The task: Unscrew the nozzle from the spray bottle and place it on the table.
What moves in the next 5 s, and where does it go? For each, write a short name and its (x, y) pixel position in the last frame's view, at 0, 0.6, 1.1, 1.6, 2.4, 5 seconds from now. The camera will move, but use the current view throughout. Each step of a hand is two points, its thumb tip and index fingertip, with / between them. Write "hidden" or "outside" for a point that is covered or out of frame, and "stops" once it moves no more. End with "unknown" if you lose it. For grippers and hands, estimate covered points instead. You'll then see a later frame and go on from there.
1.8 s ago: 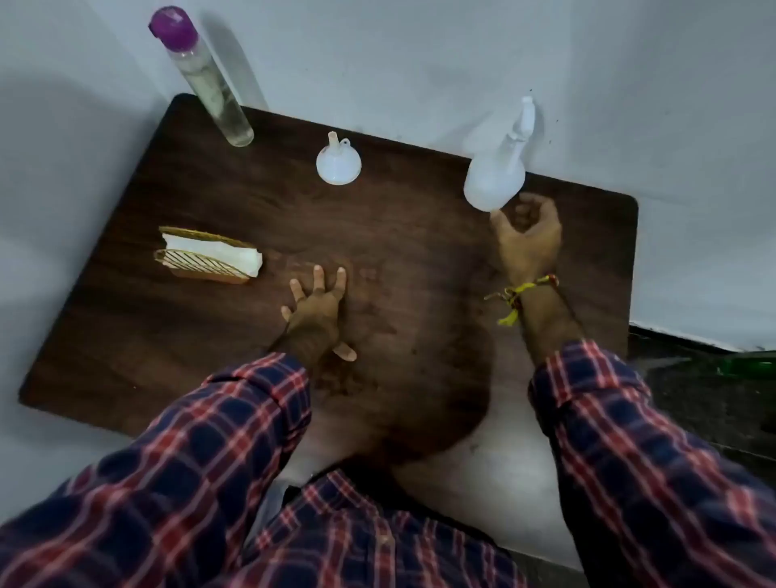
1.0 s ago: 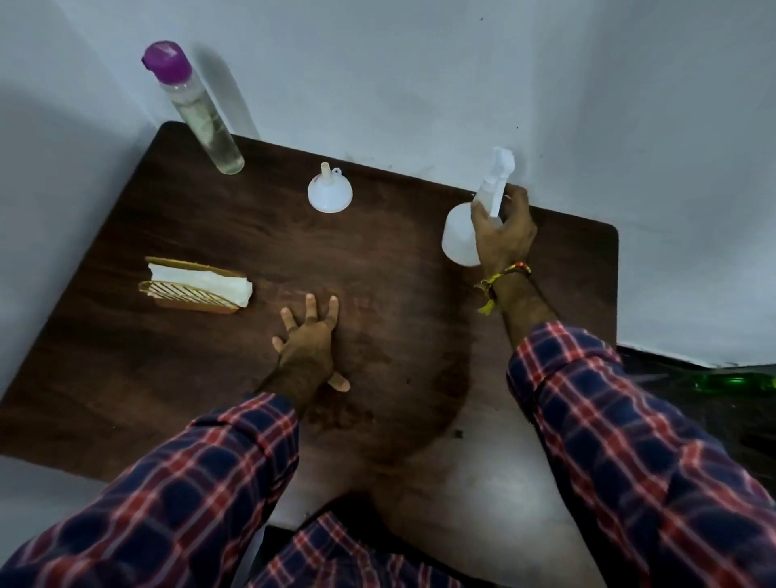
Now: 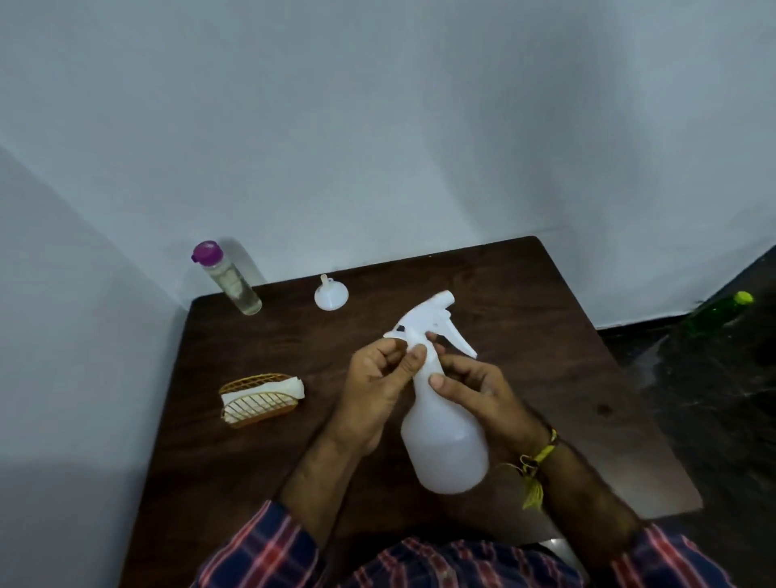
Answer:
white translucent spray bottle: (443, 436) (438, 425) (452, 418) (448, 419) (450, 405) (428, 395)
white trigger nozzle with tube: (428, 319) (392, 325) (403, 325) (398, 330) (398, 320) (279, 517)
left hand: (420, 346)/(429, 342) (405, 344)/(399, 345) (412, 358)/(410, 338) (416, 355)/(401, 344) (409, 343)/(411, 333) (296, 496)/(305, 485)
right hand: (429, 379)/(416, 361) (438, 421)/(433, 386) (453, 415)/(443, 381) (448, 415)/(439, 383) (444, 412)/(443, 369) (413, 425)/(436, 372)

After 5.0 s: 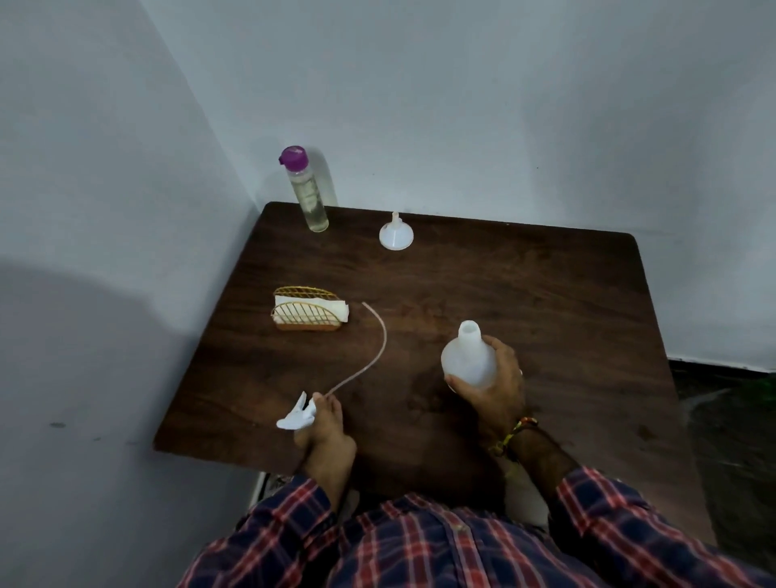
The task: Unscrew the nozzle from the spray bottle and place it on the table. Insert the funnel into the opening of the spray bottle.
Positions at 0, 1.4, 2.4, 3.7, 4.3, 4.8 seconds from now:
white plastic funnel: (395, 234) (395, 234) (395, 234) (426, 234) (507, 284) (526, 322)
left hand: (320, 404)/(329, 398) (369, 377)/(362, 386) (409, 416)/(409, 326) (408, 412)/(409, 325) (416, 416)/(410, 339) (447, 405)/(422, 338)
right hand: (446, 380)/(483, 339) (478, 396)/(499, 352) (446, 277)/(457, 253) (414, 247)/(433, 232) (497, 302)/(514, 276) (505, 340)/(526, 291)

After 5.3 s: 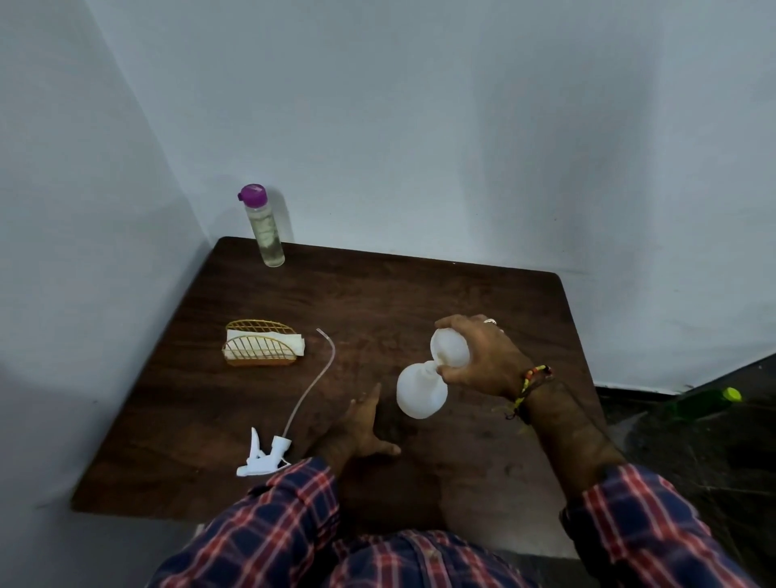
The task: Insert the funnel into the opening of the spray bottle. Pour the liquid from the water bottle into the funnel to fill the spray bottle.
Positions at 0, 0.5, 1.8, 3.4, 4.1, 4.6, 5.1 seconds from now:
white plastic funnel: (449, 349) (423, 356) (441, 356) stops
clear water bottle: (266, 234) (266, 234) (266, 234) (273, 243) (460, 244) (510, 325) (562, 319)
purple bottle cap: (252, 195) (252, 195) (252, 195) (268, 203) (484, 129) (545, 247) (609, 263)
left hand: (403, 450)/(377, 380) (389, 456)/(376, 385) (303, 445)/(335, 375) (304, 427)/(330, 378) (379, 209)/(381, 176) (577, 280)/(571, 214) (647, 292)/(620, 235)
right hand: (437, 368)/(438, 322) (414, 378)/(409, 328) (301, 289)/(313, 272) (241, 225)/(269, 214) (430, 207)/(459, 184) (499, 302)/(535, 256) (555, 296)/(593, 271)

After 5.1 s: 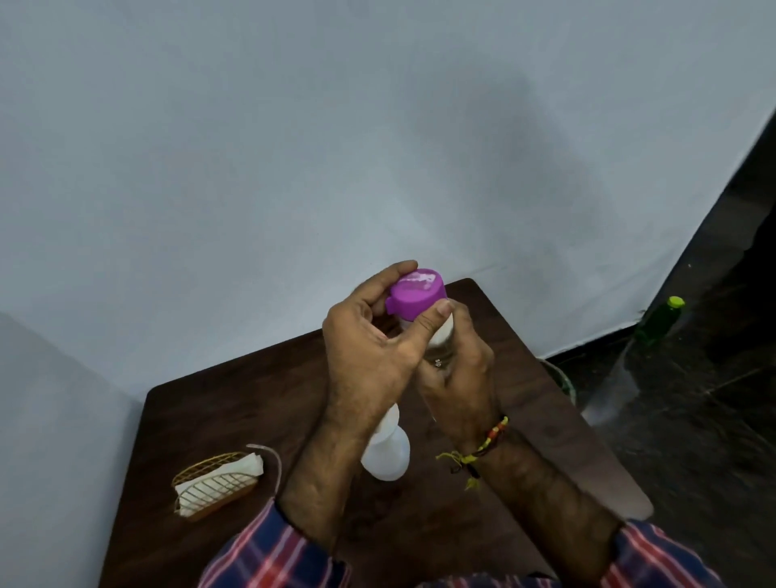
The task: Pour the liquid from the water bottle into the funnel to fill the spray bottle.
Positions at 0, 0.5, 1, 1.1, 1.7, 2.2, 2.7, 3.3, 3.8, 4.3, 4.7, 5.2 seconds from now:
clear water bottle: (438, 341) (431, 336) (422, 350) (424, 350) (412, 353) (423, 355) (416, 358) (411, 352) (414, 358) (413, 358) (415, 359) (406, 364)
purple bottle cap: (417, 293) (409, 282) (394, 289) (399, 287) (381, 294) (397, 293) (389, 293) (373, 298) (382, 303) (378, 305) (378, 307) (360, 305)
left hand: (447, 308)/(413, 269) (454, 279)/(434, 280) (411, 283)/(400, 261) (389, 286)/(398, 267) (376, 296)/(384, 268) (381, 299)/(385, 271) (378, 311)/(386, 273) (415, 313)/(385, 279) (404, 323)/(394, 279) (399, 328)/(402, 278) (400, 335)/(390, 286) (378, 323)/(377, 276)
right hand: (401, 335)/(421, 299) (397, 338)/(418, 297) (380, 340)/(401, 309) (383, 339)/(403, 307) (371, 345)/(391, 313) (382, 345)/(404, 312) (375, 349)/(391, 313) (374, 354)/(391, 313) (374, 354)/(393, 319) (374, 358)/(392, 321) (377, 359)/(393, 322) (371, 366)/(385, 333)

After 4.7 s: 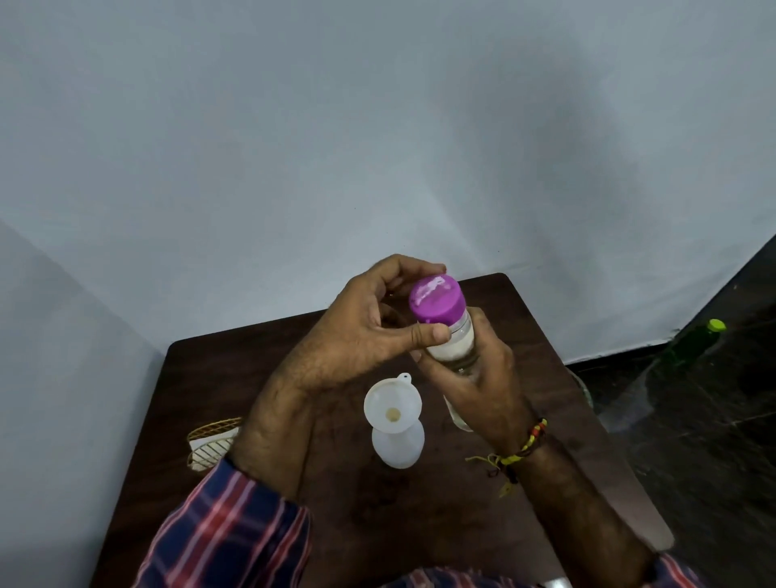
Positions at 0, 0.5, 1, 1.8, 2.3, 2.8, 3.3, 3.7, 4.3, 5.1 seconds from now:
clear water bottle: (457, 358) (447, 361) (451, 355) (457, 384) (445, 406) (459, 407) (461, 413) (476, 416) (478, 408) (479, 404)
purple bottle cap: (436, 299) (419, 295) (389, 290) (331, 428) (335, 459) stops
left hand: (449, 331)/(441, 276) (428, 316)/(430, 263) (403, 309)/(387, 260) (351, 430)/(326, 412) (363, 478)/(331, 428) (419, 434)/(376, 380) (420, 430)/(380, 384) (424, 435)/(379, 381) (417, 429)/(376, 384) (414, 431)/(374, 386)
right hand: (415, 351)/(435, 314) (407, 358)/(426, 324) (409, 354)/(432, 317) (427, 385)/(452, 350) (416, 412)/(439, 372) (435, 427)/(453, 382) (440, 427)/(447, 382) (445, 425)/(447, 381) (449, 424)/(444, 378) (450, 420)/(441, 375)

